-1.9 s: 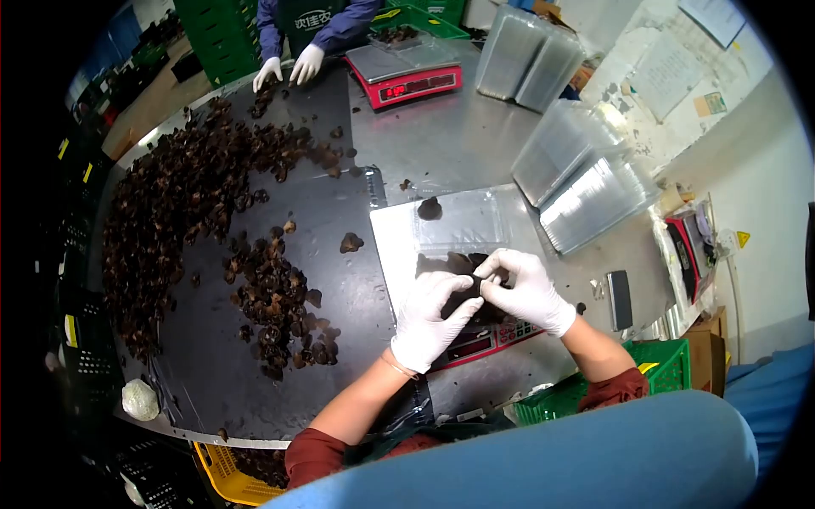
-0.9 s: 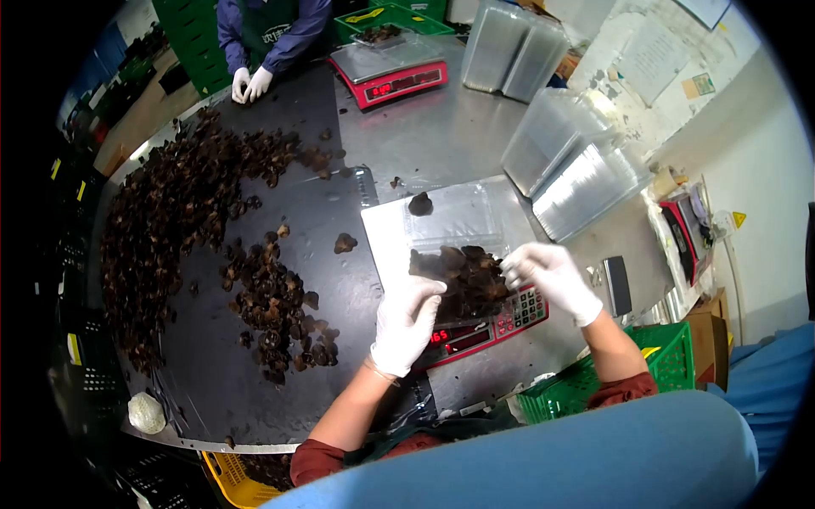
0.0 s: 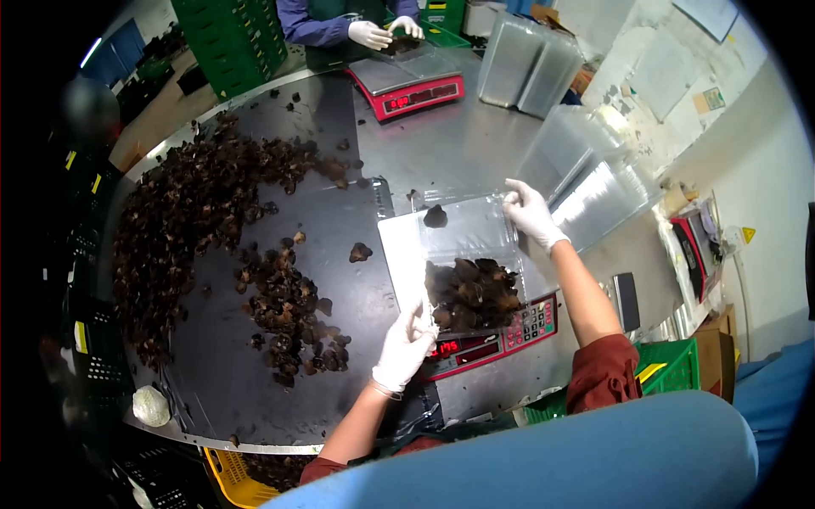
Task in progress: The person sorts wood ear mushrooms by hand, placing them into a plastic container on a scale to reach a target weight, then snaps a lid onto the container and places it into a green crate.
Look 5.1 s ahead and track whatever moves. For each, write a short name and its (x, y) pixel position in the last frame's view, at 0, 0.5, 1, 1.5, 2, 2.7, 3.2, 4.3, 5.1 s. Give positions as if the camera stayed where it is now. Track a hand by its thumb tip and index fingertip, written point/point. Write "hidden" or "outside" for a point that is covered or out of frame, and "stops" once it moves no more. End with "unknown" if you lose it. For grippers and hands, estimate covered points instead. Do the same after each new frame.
clear plastic clamshell container: (471, 271) (473, 294) (477, 320) (496, 424) (670, 434) outside outside hidden hidden
clear plastic clamshell container: hidden hidden hidden hidden hidden hidden hidden (639, 135) (498, 256)
left hand: (433, 332)/(420, 300) (399, 307)/(422, 311) (427, 350)/(424, 331) (445, 383)/(457, 368) (518, 435)/(539, 411) (508, 396)/(523, 383) (490, 403)/(502, 387) (397, 402)/(394, 381) (332, 402)/(328, 398)
right hand: (506, 204)/(508, 184) (537, 322)/(529, 302) (516, 343)/(520, 335) (548, 395)/(551, 389) (674, 451)/(677, 439) outside outside (662, 187)/(667, 180) (375, 364)/(373, 347)

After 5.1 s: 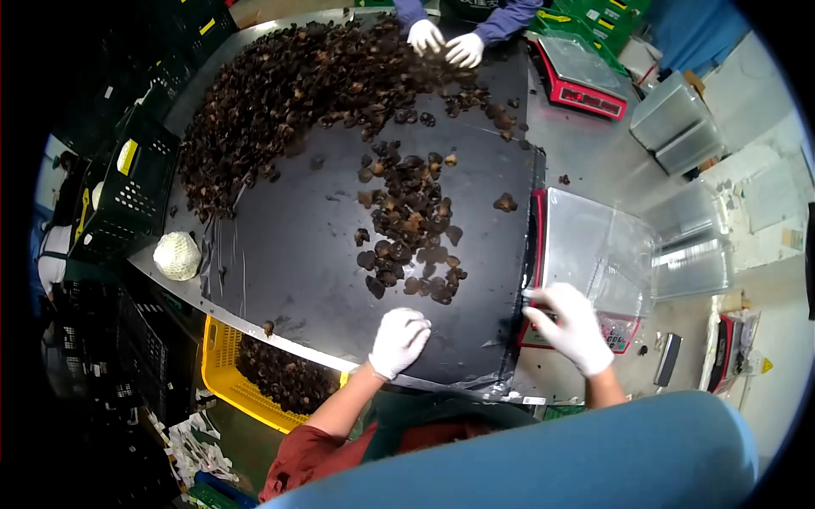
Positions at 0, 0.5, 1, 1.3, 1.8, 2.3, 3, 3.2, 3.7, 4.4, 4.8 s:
handful of wood ear mushrooms: hidden hidden hidden hidden hidden hidden (458, 299) (458, 304) (436, 321) (536, 320) (629, 295)
few wood ear mushrooms: hidden hidden hidden hidden hidden hidden (368, 282) (355, 269) (363, 330) (412, 344) (584, 275)
left hand: (427, 331)/(427, 325) (387, 247)/(388, 226) (385, 289)/(383, 266) (387, 239)/(389, 230) (265, 300)/(249, 285) (366, 277)/(365, 257) (366, 287)/(367, 270) (357, 270)/(356, 258) (356, 312)/(367, 311) (412, 351)/(416, 342) (588, 285)/(590, 271)
right hand: (531, 309)/(536, 294) (398, 270)/(397, 238) (428, 350)/(418, 333) (448, 299)/(439, 288) (402, 286)/(397, 272) (381, 319)/(374, 292) (463, 271)/(449, 274) (472, 279)/(448, 277) (428, 323)/(429, 302) (543, 299)/(541, 288) (632, 291)/(639, 276)

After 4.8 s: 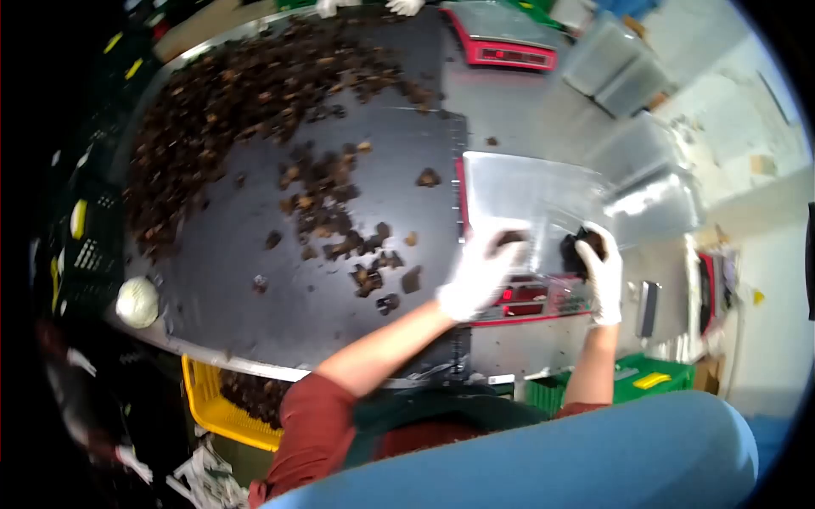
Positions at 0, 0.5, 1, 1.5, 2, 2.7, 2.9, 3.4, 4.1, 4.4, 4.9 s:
handful of wood ear mushrooms: (581, 251) (573, 245) (562, 243) (562, 243) (562, 243) (562, 243) (562, 243) (562, 243) hidden hidden hidden
handful of wood ear mushrooms: hidden hidden (411, 277) (384, 296) (381, 296) (378, 297) (381, 276) (404, 295) (571, 238) hidden hidden
few wood ear mushrooms: hidden hidden hidden hidden (320, 311) (325, 309) (309, 299) (254, 289) (456, 259) (581, 226) hidden
left hand: (516, 250)/(517, 233) (544, 265)/(556, 242) (334, 296)/(320, 270) (333, 310)/(332, 298) (336, 325)/(312, 279) (332, 317)/(328, 294) (308, 300)/(301, 284) (262, 285)/(252, 279) (452, 233)/(463, 233) (585, 229)/(582, 210) (396, 262)/(396, 244)
right hand: (580, 246)/(587, 228) (594, 233)/(595, 216) (403, 275)/(397, 254) (382, 316)/(370, 305) (357, 319)/(346, 271) (374, 305)/(367, 286) (374, 278)/(372, 263) (402, 270)/(386, 276) (623, 245)/(628, 233) (614, 260)/(618, 247) (604, 267)/(607, 256)

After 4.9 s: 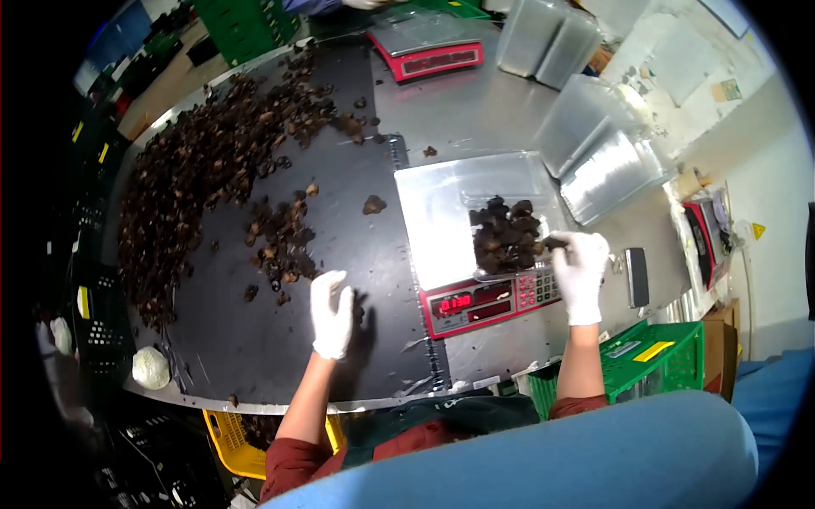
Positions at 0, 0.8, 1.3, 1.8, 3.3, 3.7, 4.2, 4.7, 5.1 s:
single brown wood ear mushroom: (373, 205) (373, 205) (372, 204) (303, 198) hidden hidden hidden hidden hidden
handful of wood ear mushrooms: hidden hidden hidden hidden (349, 321) (367, 323) (358, 337) (366, 338) (437, 303)
left hand: (348, 292)/(344, 277) (326, 350)/(319, 342) (252, 298)/(231, 285) (231, 219)/(222, 208) (308, 344)/(308, 335) (310, 343)/(311, 336) (321, 338)/(333, 336) (333, 354)/(327, 343) (352, 336)/(350, 326)
right hand: (556, 250)/(555, 239) (348, 326)/(339, 316) (370, 206)/(367, 189) (295, 188)/(291, 176) (369, 328)/(352, 319) (378, 314)/(368, 303) (378, 320)/(359, 315) (371, 332)/(360, 320) (434, 291)/(430, 290)

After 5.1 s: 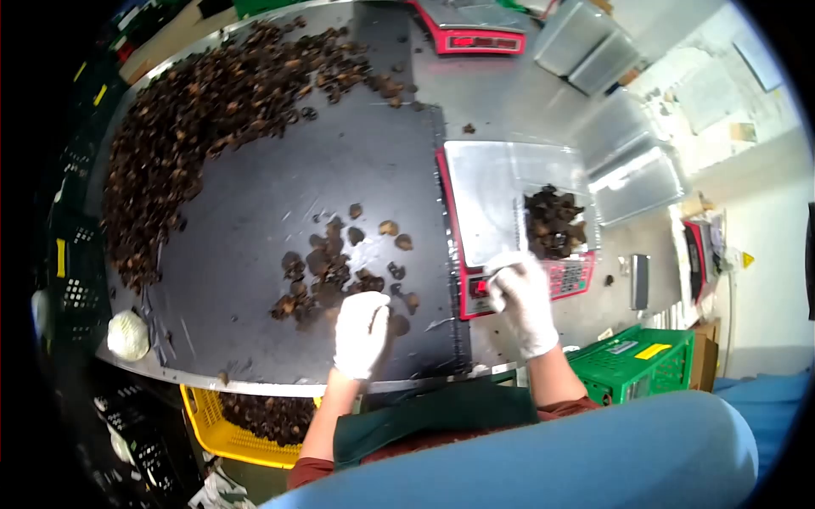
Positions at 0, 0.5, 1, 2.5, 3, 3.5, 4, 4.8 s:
handful of wood ear mushrooms: hidden hidden hidden (380, 245) (375, 258) (370, 271) (347, 295) (377, 324)
left hand: (384, 311)/(384, 301) (372, 289)/(370, 288) (314, 246)/(310, 236) (308, 238)/(308, 231) (261, 293)/(264, 288) (303, 251)/(293, 242) (259, 288)/(269, 271) (349, 300)/(337, 266)
right hand: (498, 269)/(492, 268) (435, 259)/(427, 245) (355, 238)/(349, 223) (394, 238)/(374, 228) (323, 299)/(321, 286) (358, 255)/(358, 260) (326, 279)/(326, 280) (362, 308)/(354, 301)

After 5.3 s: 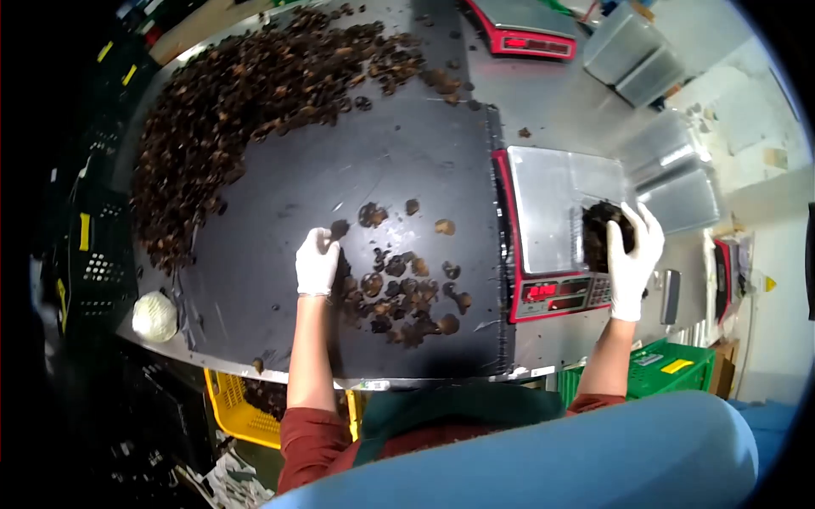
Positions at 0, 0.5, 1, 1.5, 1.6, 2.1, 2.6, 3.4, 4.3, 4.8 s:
few wood ear mushrooms: hidden (324, 302) (320, 325) (340, 309) (344, 305) (364, 288) (325, 298) (348, 309) (356, 340) (386, 343)
few wood ear mushrooms: hidden hidden (426, 271) (414, 280) (436, 269) (445, 273) (455, 277) (440, 291) (447, 327) (435, 338)
left hand: (334, 243)/(328, 236) (311, 295)/(317, 286) (307, 308)/(317, 302) (349, 300)/(343, 288) (367, 297)/(361, 281) (355, 277)/(361, 272) (316, 282)/(319, 281) (353, 311)/(350, 297) (359, 342)/(353, 337) (393, 343)/(387, 332)
right hand: (610, 227)/(621, 210) (407, 293)/(405, 276) (428, 253)/(412, 256) (401, 285)/(407, 277) (421, 274)/(425, 270) (412, 291)/(409, 275) (446, 286)/(454, 283) (426, 277)/(429, 283) (438, 333)/(427, 323) (435, 336)/(433, 333)

